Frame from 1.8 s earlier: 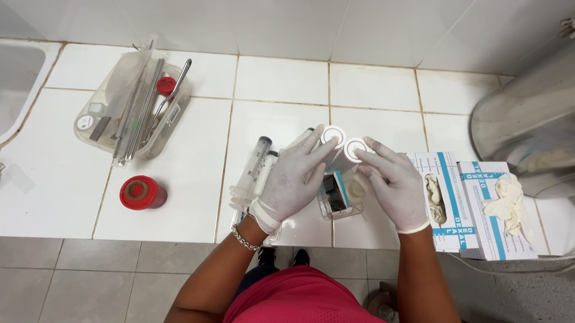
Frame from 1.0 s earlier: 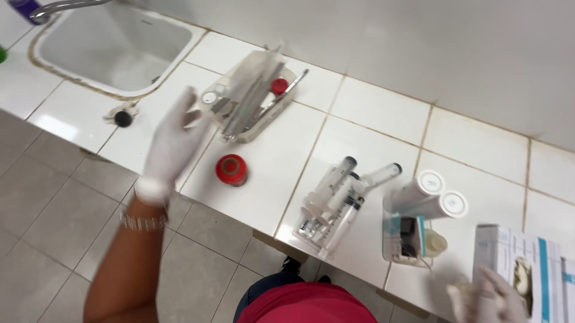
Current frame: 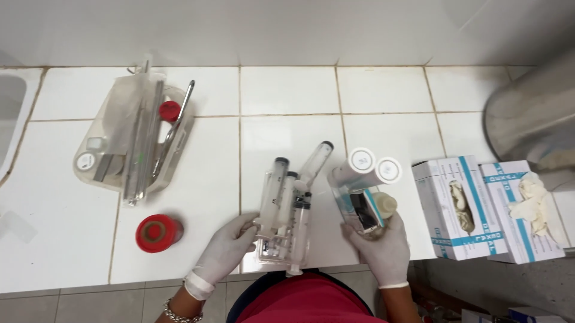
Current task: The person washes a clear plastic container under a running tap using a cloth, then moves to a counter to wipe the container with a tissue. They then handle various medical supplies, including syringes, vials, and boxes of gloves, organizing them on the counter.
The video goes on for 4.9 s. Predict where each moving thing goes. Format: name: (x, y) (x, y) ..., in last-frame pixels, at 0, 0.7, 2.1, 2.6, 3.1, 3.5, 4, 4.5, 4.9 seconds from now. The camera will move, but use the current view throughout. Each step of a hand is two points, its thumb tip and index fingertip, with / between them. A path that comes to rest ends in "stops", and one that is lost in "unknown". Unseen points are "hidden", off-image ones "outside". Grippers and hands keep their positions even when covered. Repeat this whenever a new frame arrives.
crumpled white tissue: hidden hidden (320, 244) (342, 242) (400, 265) (424, 280) (469, 226) (335, 278) (242, 239)
clear container with white tubes and a small box: (361, 205) (406, 193) stops
clear container of syringes: (284, 220) (289, 224) (287, 222) (308, 212) (366, 210) (365, 215) (365, 208) stops
left hand: (255, 229)/(260, 214) (307, 177)/(282, 165) (285, 227)/(246, 192) (315, 228)/(313, 216) (385, 236)/(370, 206) (375, 226)/(338, 181) (354, 236)/(319, 203) (199, 251)/(160, 220) (45, 235)/(29, 203)
right hand: (343, 229)/(374, 211) (384, 216)/(425, 210) (305, 236)/(311, 195) (321, 230)/(339, 200) (393, 233)/(394, 220) (419, 260)/(422, 235) (477, 192)/(470, 199) (327, 257)/(348, 231) (252, 233)/(281, 203)

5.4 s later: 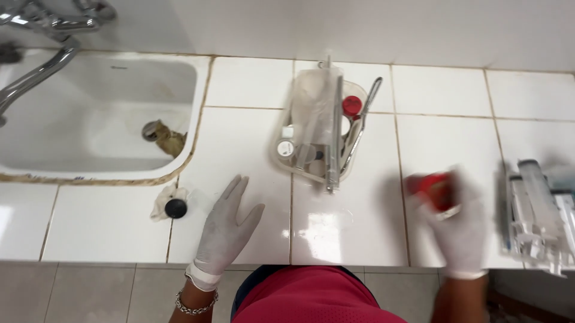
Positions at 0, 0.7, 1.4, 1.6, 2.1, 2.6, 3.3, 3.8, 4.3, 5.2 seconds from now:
crumpled white tissue: (471, 222) (470, 205) stops
red thread spool: (434, 190) (490, 179) stops
translucent packet with coiled tubing: (312, 106) (312, 106) (421, 130) (422, 140) stops
small metal hacksaw: (361, 121) (361, 121) (361, 121) (361, 121) (364, 118) (420, 140) (427, 167) stops
bundle of long metal rods: (333, 127) (333, 127) (335, 126) (332, 130) (333, 126) (322, 123) (412, 169) (419, 173) (419, 168) (418, 175)
left hand: (261, 207)/(246, 179) (330, 126)/(321, 106) (338, 131)/(308, 103) (332, 129)/(305, 100) (344, 133)/(316, 89) (336, 131)/(308, 88) (427, 174)/(409, 138) (432, 182)/(418, 156) (414, 182)/(417, 177) (292, 158)/(285, 134)
right hand: (418, 203)/(451, 172) (373, 145)/(390, 123) (421, 136)/(424, 128) (416, 144)/(442, 134) (352, 133)/(365, 116) (435, 140)/(439, 118) (472, 181)/(473, 166) (448, 191)/(443, 180) (423, 182)/(427, 164) (303, 114)/(303, 108)

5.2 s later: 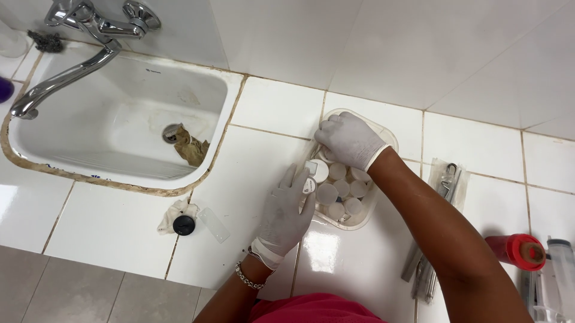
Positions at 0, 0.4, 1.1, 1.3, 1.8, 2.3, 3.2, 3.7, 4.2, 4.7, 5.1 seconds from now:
crumpled white tissue: (495, 283) (495, 283) (495, 283) (495, 283) (475, 281) (509, 321) (394, 300) (388, 307) (424, 307) (414, 290) (387, 285)
thin wire ring: hidden (331, 125) (410, 219) stops
clear plastic vial: (308, 187) (308, 187) (326, 205) (339, 225) (343, 263) (371, 274) (372, 278) (373, 309) (347, 280) (366, 264) (362, 267)
white vial cap: (308, 186) (308, 186) (310, 194) (326, 216) (343, 238) (385, 277) hidden hidden (359, 286) (382, 270) (383, 273)
razor blade: hidden hidden (337, 211) (351, 234) (349, 271) hidden hidden hidden hidden hidden hidden
left hand: (311, 197)/(308, 171) (312, 200)/(306, 167) (324, 210)/(317, 189) (338, 234)/(335, 209) (345, 244)/(358, 243) (377, 290)/(389, 278) (386, 292)/(377, 281) outside (359, 299)/(353, 288) (369, 275)/(365, 267) (368, 278)/(360, 271)
right hand: (328, 149)/(329, 142) (348, 136)/(350, 130) (452, 237)/(458, 219) (421, 244)/(425, 222) (467, 289)/(483, 273) outside/(500, 299) (398, 297)/(389, 267) outside (429, 302)/(433, 285) (410, 285)/(413, 262) (387, 270)/(378, 259)

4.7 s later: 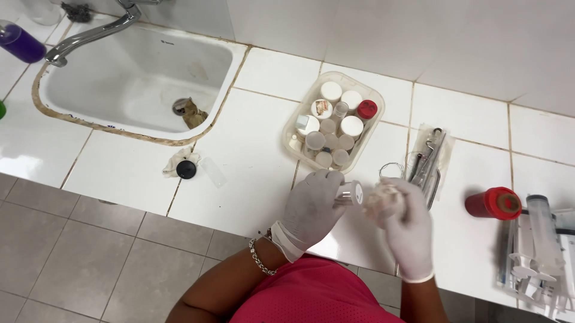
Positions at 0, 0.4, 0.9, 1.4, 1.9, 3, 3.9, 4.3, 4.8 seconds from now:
crumpled white tissue: (383, 203) (363, 212) (364, 203) (399, 207) (366, 211) (439, 217) (392, 203) (379, 193) (381, 188)
clear plastic vial: (345, 195) (344, 204) (331, 182) (334, 188) (343, 183) (325, 184) (354, 187) (350, 200) (363, 218)
white vial cap: (358, 193) (360, 203) (365, 187) (380, 182) stops
razor blade: hidden hidden hidden (333, 187) (348, 184) (367, 192) hidden hidden hidden
left hand: (345, 198)/(341, 190) (347, 209)/(340, 201) (345, 199)/(342, 185) (332, 193)/(342, 181) (327, 176)/(334, 174) (340, 207)/(344, 187) (361, 197)/(378, 183) (357, 201)/(361, 191) (362, 226)/(370, 207)
right hand: (379, 198)/(384, 182) (364, 198)/(357, 192) (375, 194)/(384, 189) (394, 198)/(394, 191) (361, 199)/(356, 195) (455, 225)/(451, 205) (389, 221)/(402, 193) (386, 213)/(393, 205) (344, 237)/(345, 211)

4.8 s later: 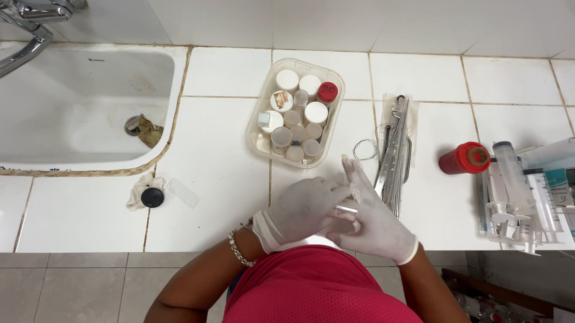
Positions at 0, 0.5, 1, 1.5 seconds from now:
crumpled white tissue: (352, 184) (343, 202) (348, 209) (343, 201)
clear plastic vial: (343, 210) (326, 199) (339, 209) (334, 196)
left hand: (344, 218)/(347, 198) (328, 216)/(332, 190) (337, 222)/(345, 192) (330, 192)/(321, 195)
right hand: (328, 234)/(323, 208) (347, 227)/(346, 210) (323, 241)/(321, 198) (336, 209)/(330, 192)

